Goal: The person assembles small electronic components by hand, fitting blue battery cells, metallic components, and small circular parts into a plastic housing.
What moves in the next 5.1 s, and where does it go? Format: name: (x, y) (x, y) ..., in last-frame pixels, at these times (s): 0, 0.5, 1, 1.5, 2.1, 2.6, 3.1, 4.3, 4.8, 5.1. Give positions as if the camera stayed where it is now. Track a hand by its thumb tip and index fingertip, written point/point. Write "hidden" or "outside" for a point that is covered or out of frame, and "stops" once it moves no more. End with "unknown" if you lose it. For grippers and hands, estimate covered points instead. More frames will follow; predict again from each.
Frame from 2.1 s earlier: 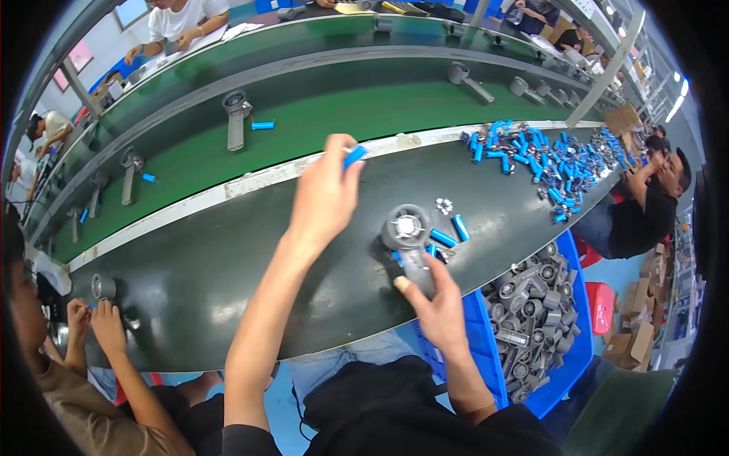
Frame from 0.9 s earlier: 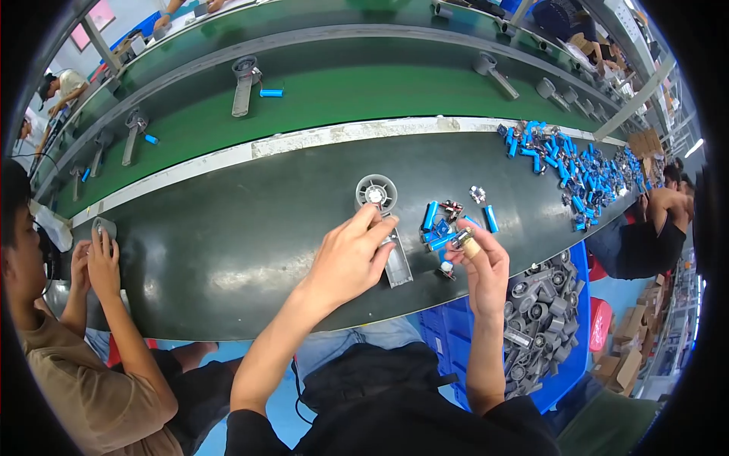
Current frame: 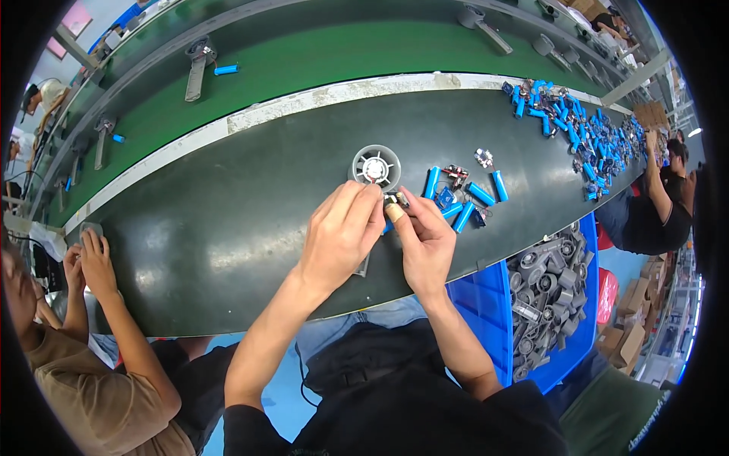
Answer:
gray plastic fan housing: (375, 182) (375, 183) (374, 177) (378, 176) (354, 163) (358, 161) (358, 157) (358, 157) (318, 118) (277, 34)
blue battery with circuit board: (387, 227) (408, 205) (396, 198) (385, 192) (365, 170) (376, 167) (385, 160) (383, 165) (306, 113) (298, 33)
left hand: (376, 205)/(377, 195) (373, 207)/(374, 195) (374, 205)/(379, 194) (374, 203)/(378, 195) (359, 193)/(363, 184) (367, 195)/(370, 184) (369, 195)/(370, 183) (365, 191)/(370, 184) (323, 155)/(300, 117) (278, 54)/(265, 36)
right hand: (394, 212)/(396, 190) (402, 213)/(409, 191) (397, 209)/(394, 194) (418, 209)/(422, 183) (376, 210)/(380, 182) (379, 207)/(382, 182) (378, 203)/(383, 181) (376, 205)/(380, 183) (362, 138)/(366, 117) (318, 41)/(326, 39)

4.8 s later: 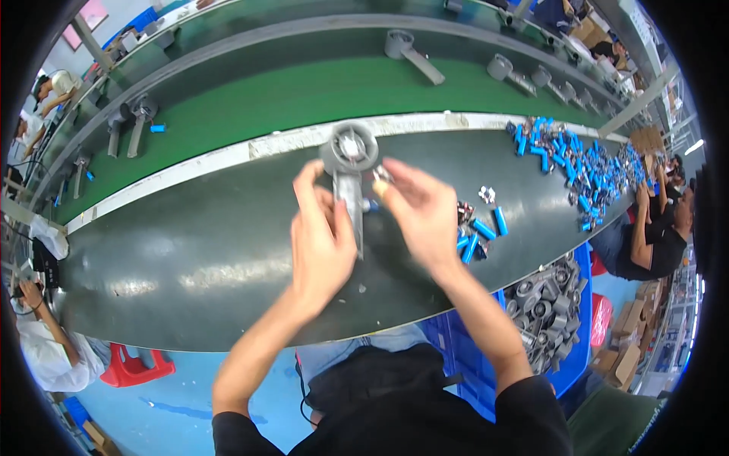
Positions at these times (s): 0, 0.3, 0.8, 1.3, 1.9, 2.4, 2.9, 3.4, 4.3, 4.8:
gray plastic fan housing: (349, 177) (286, 53) (193, 122) stops
blue battery with circuit board: (368, 205) (319, 68) (313, 51) (221, 117) stops
gray plastic fan housing: (410, 54) (410, 54) (410, 58) (525, 219) (501, 214) (508, 214) (397, 215) (350, 226) stops
blue battery with circuit board: hidden hidden hidden hidden (414, 211) (431, 161) (348, 188) (354, 265) (393, 249) (397, 247)
blue battery with circuit board: hidden hidden hidden hidden hidden (418, 150) (401, 173) stops
left hand: (339, 202)/(317, 161) (288, 82)/(274, 61) (311, 78)/(305, 72) (470, 200)/(475, 189) (410, 180)/(423, 173) (424, 159)/(449, 148) (322, 182)/(331, 162) (348, 249)/(333, 195) (388, 258)/(399, 238) (361, 243)/(367, 229)
right hand: (379, 185)/(383, 161) (329, 70)/(337, 67) (411, 66)/(414, 79) (522, 254)/(514, 253) (500, 245)/(495, 242) (506, 248)/(501, 240) (404, 251)/(399, 246) (380, 251)/(374, 221) (406, 258)/(408, 238) (413, 229)/(400, 214)

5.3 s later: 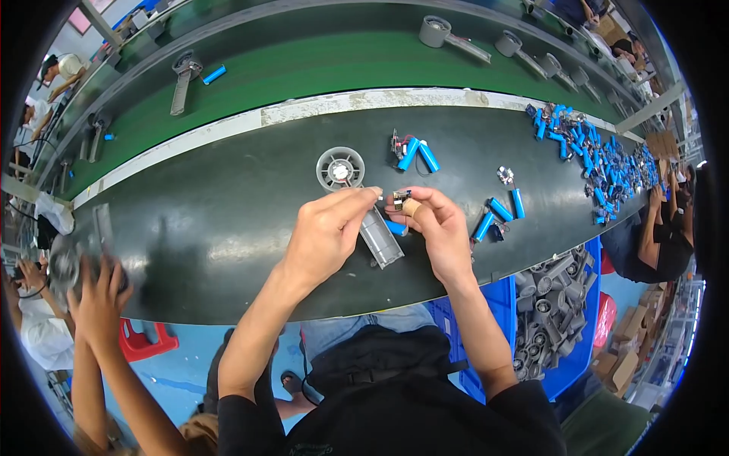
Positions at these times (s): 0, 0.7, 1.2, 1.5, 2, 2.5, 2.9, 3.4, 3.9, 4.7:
gray plastic fan housing: (354, 194) (361, 182) (371, 182) (371, 182) (375, 179) (373, 181) (376, 179) (378, 179) (381, 180) (392, 181)
blue battery with circuit board: (394, 227) (388, 225) (405, 191) (399, 207) (405, 190) (405, 190) (404, 189) (403, 190) (406, 193) (410, 195)
left hand: (370, 206)/(376, 193) (381, 205)/(382, 192) (394, 211)/(393, 200) (385, 205)/(387, 193) (384, 202)/(389, 194) (389, 212)/(391, 194) (389, 212)/(395, 192) stops
right hand: (412, 203)/(398, 190) (393, 215)/(388, 186) (400, 208)/(404, 179) (401, 203)/(408, 177) (398, 206)/(405, 175) (396, 206)/(404, 177) (398, 207)/(401, 179) (396, 211)/(396, 184) stops

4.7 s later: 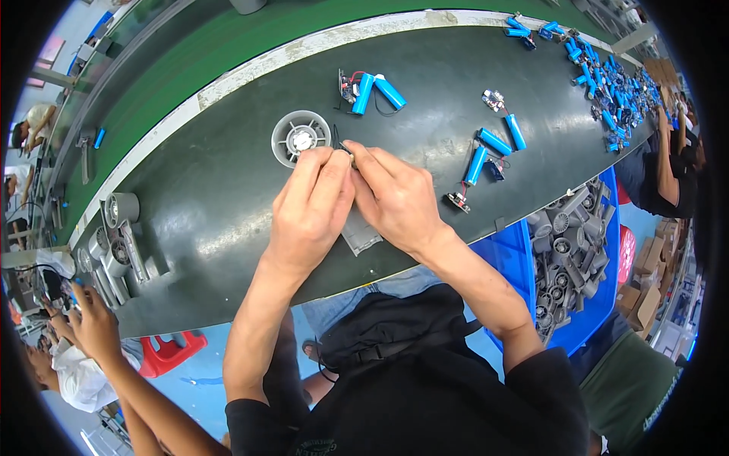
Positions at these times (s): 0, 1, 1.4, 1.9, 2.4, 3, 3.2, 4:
gray plastic fan housing: (309, 150) (336, 138) outside (147, 78) stops
blue battery with circuit board: (349, 157) (363, 140) outside (162, 83) stops
gray plastic fan housing: outside outside outside (208, 8) (272, 127) (271, 144) (289, 170) (290, 182)
gray plastic fan housing: outside outside outside outside (428, 58) stops
gray plastic fan housing: outside outside outside outside outside outside (323, 52) (322, 99)
left hand: (344, 176)/(347, 154) (341, 162)/(301, 127) outside (228, 16)/(193, 17) (295, 127)/(271, 75) (289, 146)/(268, 92) (300, 165)/(283, 107) (282, 187)/(262, 150)
right hand: (354, 172)/(347, 143) (363, 150)/(366, 120) outside outside (444, 90)/(468, 77) outside (359, 99)/(395, 78) (408, 65)/(405, 50)

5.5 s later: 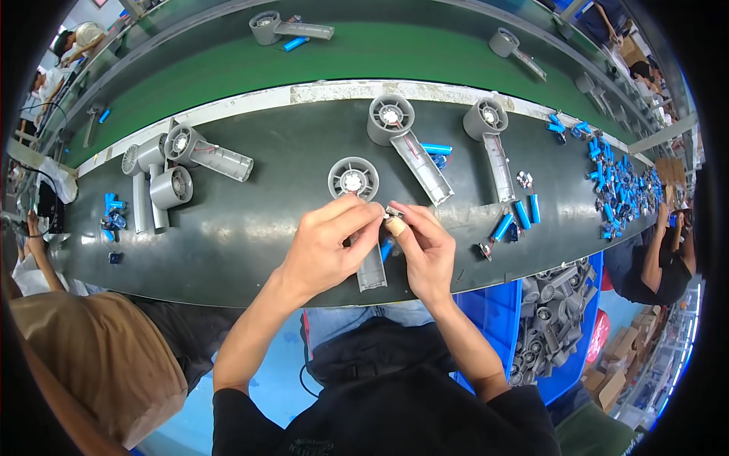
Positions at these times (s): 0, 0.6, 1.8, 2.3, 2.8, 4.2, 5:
gray plastic fan housing: (358, 203) (361, 200) (369, 197) (374, 195) (381, 196) (387, 197) (327, 134)
blue battery with circuit board: (386, 247) (397, 214) (399, 213) (401, 211) (370, 237) (372, 235) (351, 167)
left hand: (376, 224)/(379, 216) (378, 221)/(382, 214) (373, 220)/(380, 209) (376, 218)/(380, 208) (376, 218)/(382, 206) (378, 220)/(383, 210) (315, 164)/(293, 117)
right hand: (393, 225)/(389, 205) (391, 224)/(392, 200) (386, 225)/(389, 203) (387, 223)/(390, 202) (389, 225)/(392, 204) (390, 229)/(394, 208) (359, 147)/(360, 127)

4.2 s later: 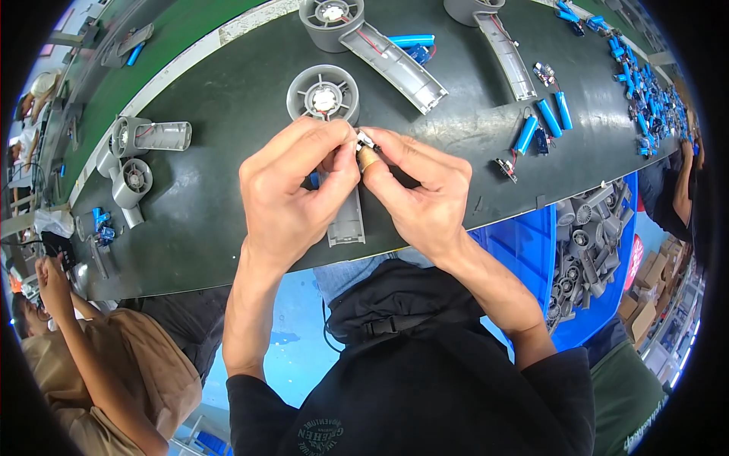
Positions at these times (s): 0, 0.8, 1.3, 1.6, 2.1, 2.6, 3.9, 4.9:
gray plastic fan housing: (327, 117) (194, 66) outside outside stops
gray plastic fan housing: outside outside outside outside outside (552, 119) (313, 138) (313, 138)
blue battery with circuit board: (314, 179) (261, 92) outside stops
blue battery with circuit board: (411, 41) (411, 41) (411, 41) (411, 41) (422, 50) (431, 58) (233, 160) (341, 218)
left hand: (346, 149)/(346, 135) (251, 102)/(208, 61) outside outside (424, 60)/(422, 46) (414, 50)/(423, 38) (279, 144)/(246, 127) (373, 169)/(368, 168)
right hand: (367, 158)/(367, 129) (298, 64)/(298, 41) outside outside (543, 11)/(552, 2) (525, 175)/(540, 151) (382, 167)/(391, 126) (403, 193)/(384, 132)

